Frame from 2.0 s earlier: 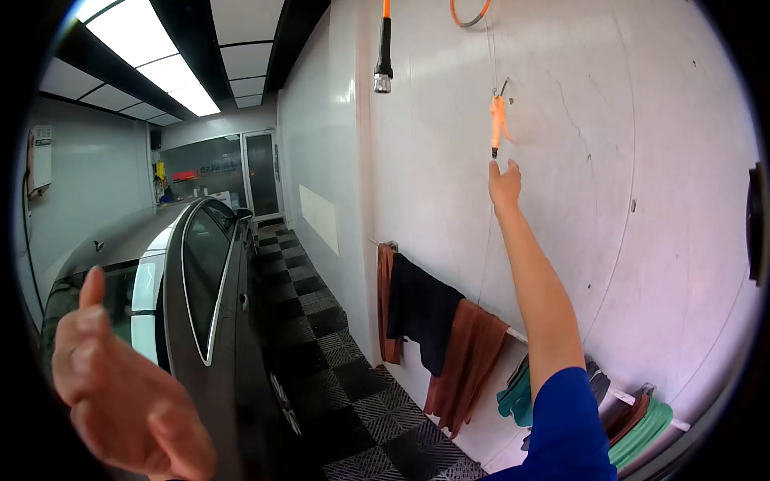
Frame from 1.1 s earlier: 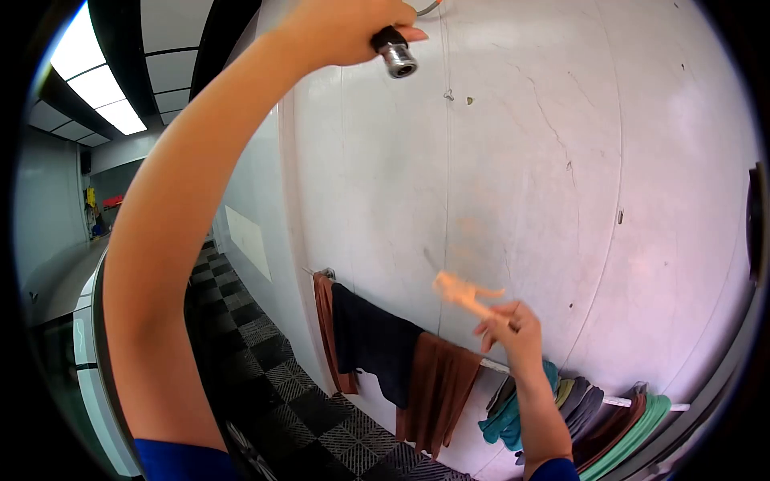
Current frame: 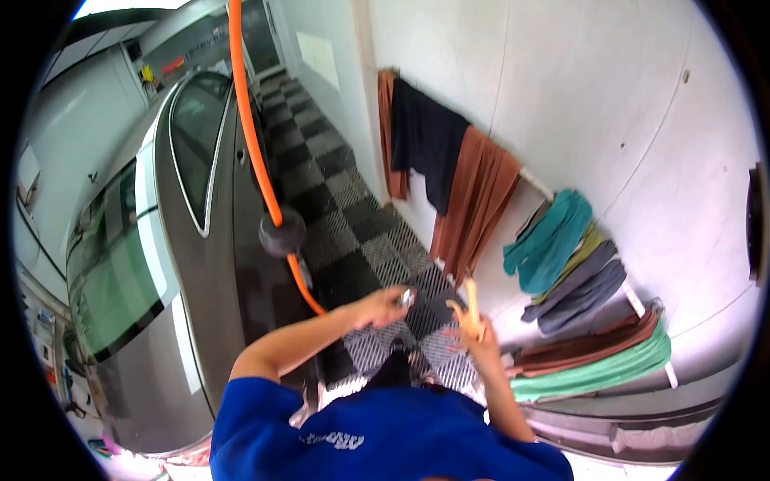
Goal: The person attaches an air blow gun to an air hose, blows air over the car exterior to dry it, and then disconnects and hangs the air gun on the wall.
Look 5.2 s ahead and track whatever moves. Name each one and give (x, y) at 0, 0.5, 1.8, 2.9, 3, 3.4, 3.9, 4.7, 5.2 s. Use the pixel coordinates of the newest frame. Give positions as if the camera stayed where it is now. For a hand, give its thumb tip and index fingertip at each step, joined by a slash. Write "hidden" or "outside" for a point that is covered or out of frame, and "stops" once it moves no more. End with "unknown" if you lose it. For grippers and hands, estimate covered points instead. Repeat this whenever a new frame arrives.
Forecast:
peach-colored air blow gun: (470, 315) (458, 309) (420, 281) (328, 359) (319, 357) (287, 402) (301, 389) (303, 436) (307, 402)
orange air hose with black ball stopper: (283, 233) (233, 252) (222, 240) outside outside outside outside outside (193, 423)
left hand: (406, 308)/(412, 300) (404, 289)/(417, 288) (389, 318)/(381, 303) outside outside outside outside outside (144, 421)/(150, 419)
right hand: (462, 330)/(467, 310) (464, 310)/(460, 315) (412, 289)/(415, 279) (322, 380)/(318, 366) (317, 381)/(309, 362) (287, 422)/(288, 411) (301, 409)/(308, 404) (306, 448)/(306, 440) (306, 422)/(305, 416)

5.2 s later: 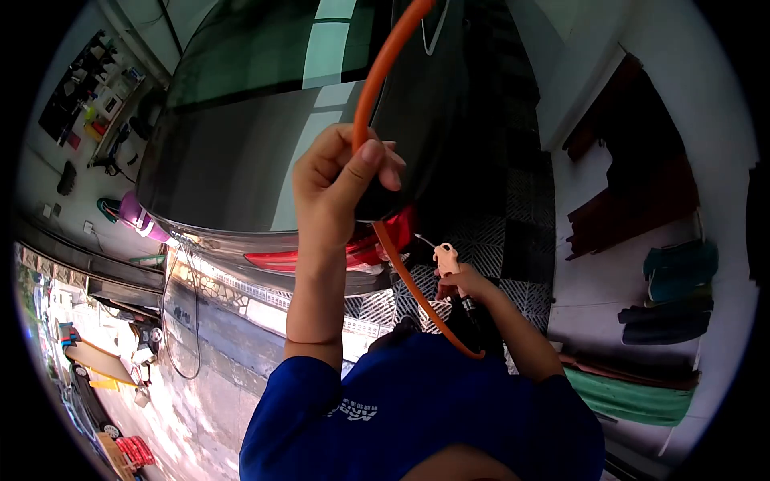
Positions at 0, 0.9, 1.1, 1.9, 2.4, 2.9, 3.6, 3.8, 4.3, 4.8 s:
peach-colored air blow gun: (446, 261) (462, 54) (456, 39) (476, 29) (518, 71) (547, 10) (547, 10) (548, 11) (535, 119) (517, 131)
orange air hose with black ball stopper: (373, 204) (483, 80) (469, 37) (524, 5) (561, 12) (581, 12) (584, 16) (584, 16) (578, 13) (585, 22)
dark gray car fuel door: hidden (451, 41) (451, 41) (451, 41) (451, 41) (451, 41) (452, 43) (467, 35) (482, 24) (482, 24)
left hand: (374, 142)/(383, 147) (454, 27)/(465, 50) outside/(461, 18) outside outside/(571, 4) outside/(593, 8) (596, 6)/(598, 11) (597, 5)/(598, 11) (591, 1)/(591, 6) (597, 9)/(595, 15)
right hand: (441, 280)/(436, 274) (462, 65)/(466, 70) (459, 48)/(461, 51) (484, 33)/(483, 34) (514, 67)/(515, 75) (475, 66)/(463, 64) (454, 51)/(450, 33) (476, 40)/(474, 22) (529, 106)/(535, 122) (524, 127)/(523, 139)

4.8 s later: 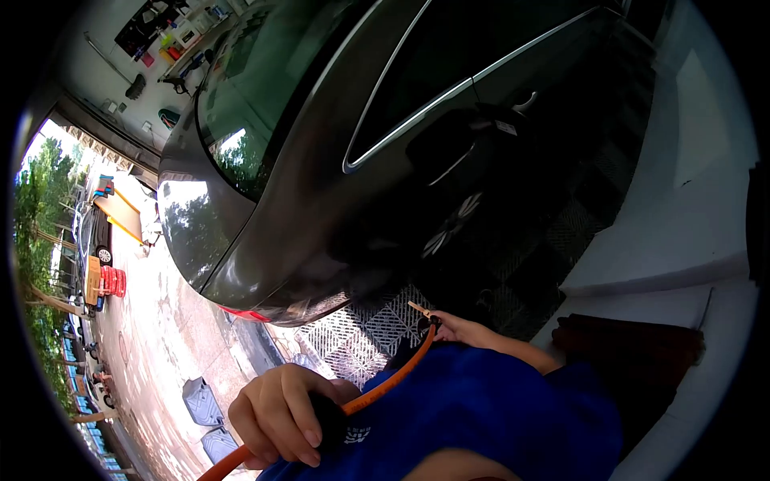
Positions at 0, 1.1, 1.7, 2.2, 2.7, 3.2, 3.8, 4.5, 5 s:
peach-colored air blow gun: (422, 311) (509, 220) (507, 197) (445, 185) (425, 184) (417, 174) (429, 200) (424, 201) (449, 165)
orange air hose with black ball stopper: (330, 418) (226, 417) (239, 414) (244, 418) (240, 416) (230, 410) (226, 413) (227, 412) (232, 408)
left hand: (240, 454)/(271, 450) (175, 437)/(187, 435) (192, 440)/(204, 436) (191, 439)/(206, 434) (185, 435)/(203, 431) (180, 432)/(194, 427) (177, 431)/(190, 427) (180, 432)/(194, 428) (190, 435)/(203, 429)
right hand: (429, 315)/(425, 322) (487, 217)/(492, 201) (485, 203)/(500, 201) (437, 215)/(445, 197) (428, 210)/(434, 199) (417, 197)/(427, 183) (430, 225)/(434, 213) (422, 224)/(426, 225) (438, 190)/(454, 179)

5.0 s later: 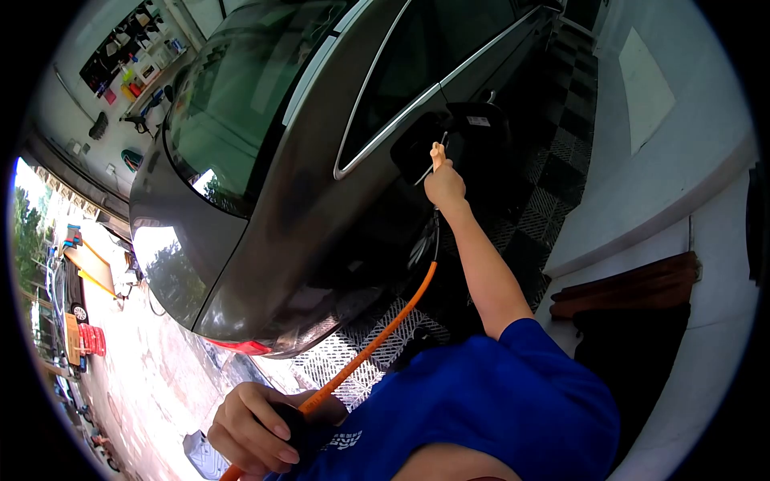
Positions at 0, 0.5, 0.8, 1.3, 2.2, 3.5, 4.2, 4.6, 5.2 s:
peach-colored air blow gun: (438, 156) (437, 156) (433, 147) (423, 199) (413, 178) (474, 172) (455, 189) (478, 88) (492, 59)
orange air hose with black ball stopper: (291, 423) (301, 416) (300, 416) (306, 418) (303, 419) (319, 414) (438, 345) (597, 201) (607, 87)
left hand: (242, 476)/(256, 464) (250, 466)/(264, 456) (247, 468)/(263, 463) (245, 466)/(260, 456) (250, 468)/(262, 456) (263, 463)/(272, 450) (364, 415)/(385, 400) (628, 222)/(618, 219) (631, 76)/(633, 77)
right hand: (432, 180)/(443, 170) (433, 177)/(443, 168) (428, 170)/(436, 161) (428, 218)/(430, 208) (417, 198)/(419, 187) (461, 190)/(473, 179) (463, 209)/(456, 200) (493, 105)/(489, 105) (499, 71)/(498, 71)

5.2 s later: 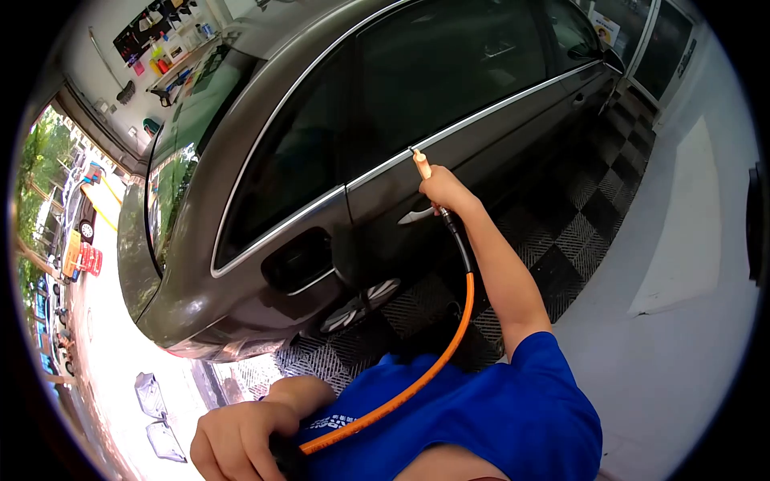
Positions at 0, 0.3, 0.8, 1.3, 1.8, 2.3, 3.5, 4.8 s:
peach-colored air blow gun: (422, 166) (487, 128) (555, 93) (519, 132) (477, 154) (565, 109) (460, 214) (592, 78)
orange air hose with black ball stopper: (289, 456) (446, 309) (600, 147) (645, 131) (636, 158) (643, 142) (613, 166) (667, 106)
left hand: outside (380, 375)/(422, 370) (618, 143)/(613, 150) (663, 142)/(656, 149) (656, 173)/(651, 178) (663, 132)/(656, 136) (627, 188)/(622, 191) (679, 100)/(681, 99)
right hand: (424, 189)/(427, 186) (492, 145)/(490, 145) (555, 106)/(555, 106) (534, 145)/(519, 140) (491, 163)/(483, 155) (567, 117)/(567, 115) (475, 216)/(467, 213) (594, 84)/(592, 86)

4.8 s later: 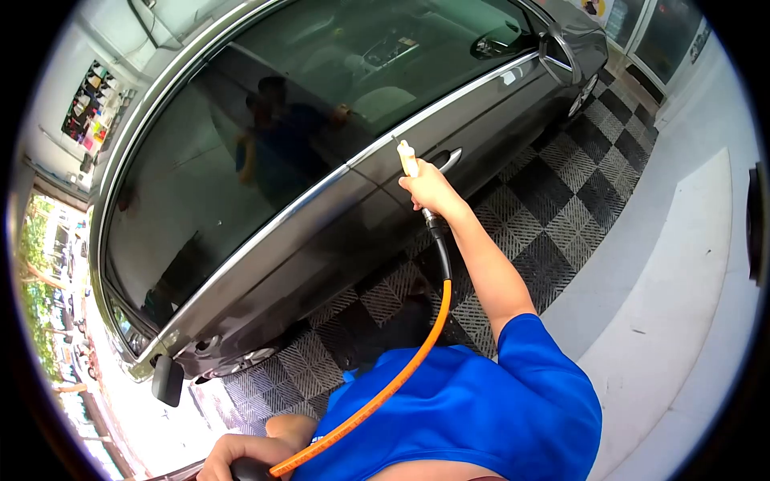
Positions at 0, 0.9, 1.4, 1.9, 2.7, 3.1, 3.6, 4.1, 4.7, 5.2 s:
peach-colored air blow gun: (408, 160) (552, 76) (444, 155) (541, 86) (470, 171) (462, 181) (592, 99) (565, 63) (555, 65) (578, 80)
orange air hose with black ball stopper: (256, 473) (542, 121) (612, 169) (586, 160) (582, 155) (565, 156) (523, 143) (487, 125) (452, 98) (580, 102)
left hand: outside (533, 103)/(539, 113) (631, 187)/(633, 181) (597, 144)/(598, 166) (578, 172)/(590, 170) (553, 156)/(570, 162) (515, 131)/(533, 122) (467, 118)/(485, 109) (428, 84)/(443, 80) (589, 76)/(600, 91)
right hand: (402, 181)/(408, 178) (545, 89)/(544, 82) (461, 164)/(449, 155) (542, 96)/(543, 91) (484, 180)/(475, 174) (478, 187)/(468, 181) (585, 110)/(587, 103) (559, 70)/(567, 66) (550, 71)/(558, 72) (579, 88)/(578, 83)

